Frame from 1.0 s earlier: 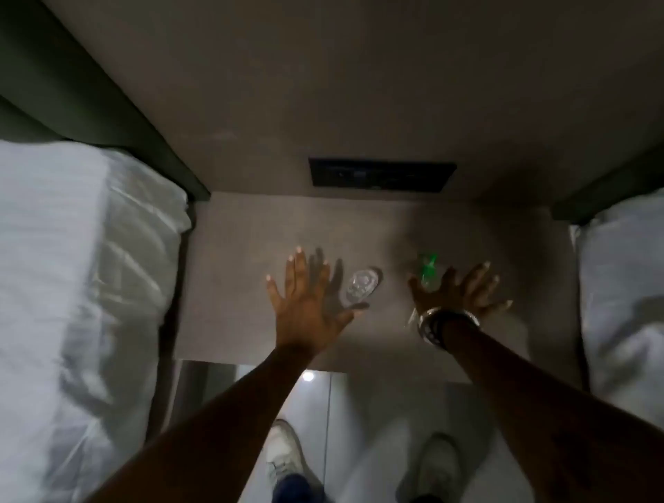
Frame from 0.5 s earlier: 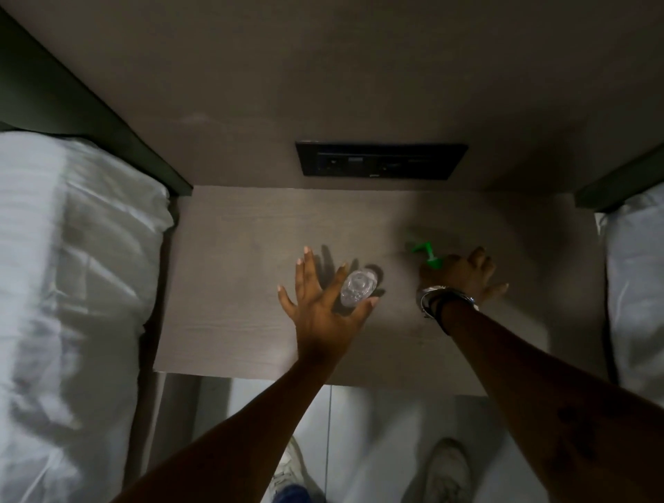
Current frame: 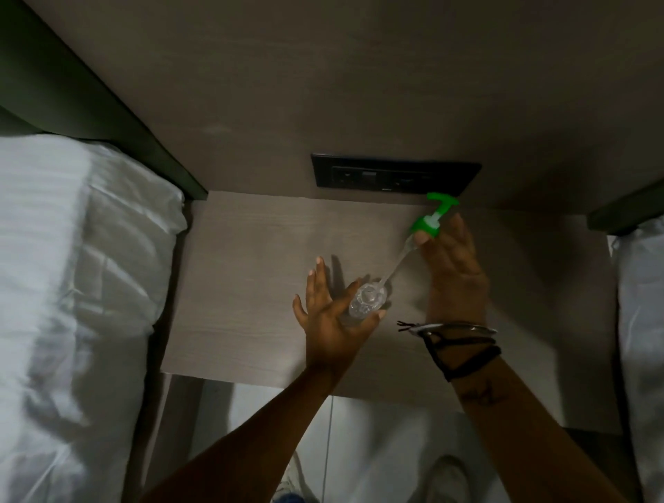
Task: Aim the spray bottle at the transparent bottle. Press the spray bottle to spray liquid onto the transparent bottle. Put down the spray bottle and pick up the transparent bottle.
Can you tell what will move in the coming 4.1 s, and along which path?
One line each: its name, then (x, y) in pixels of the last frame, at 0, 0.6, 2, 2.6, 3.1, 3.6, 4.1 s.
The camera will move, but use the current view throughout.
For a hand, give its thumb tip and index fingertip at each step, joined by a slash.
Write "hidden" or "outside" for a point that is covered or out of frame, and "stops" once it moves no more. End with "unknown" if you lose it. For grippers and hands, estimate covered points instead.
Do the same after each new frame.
green pump cap with dip tube: (430, 221) (377, 296) stops
left hand: (383, 313)/(365, 281) (381, 314)/(366, 282) (376, 310)/(366, 282) (376, 304)/(367, 283) (368, 300)/(368, 287) (371, 304)/(368, 285) (377, 316)/(371, 281)
right hand: (415, 238)/(422, 216) (370, 312)/(379, 287) (350, 304)/(373, 269) (357, 307)/(366, 278) (355, 305)/(380, 273) (354, 307)/(371, 270) (375, 304)/(394, 276)

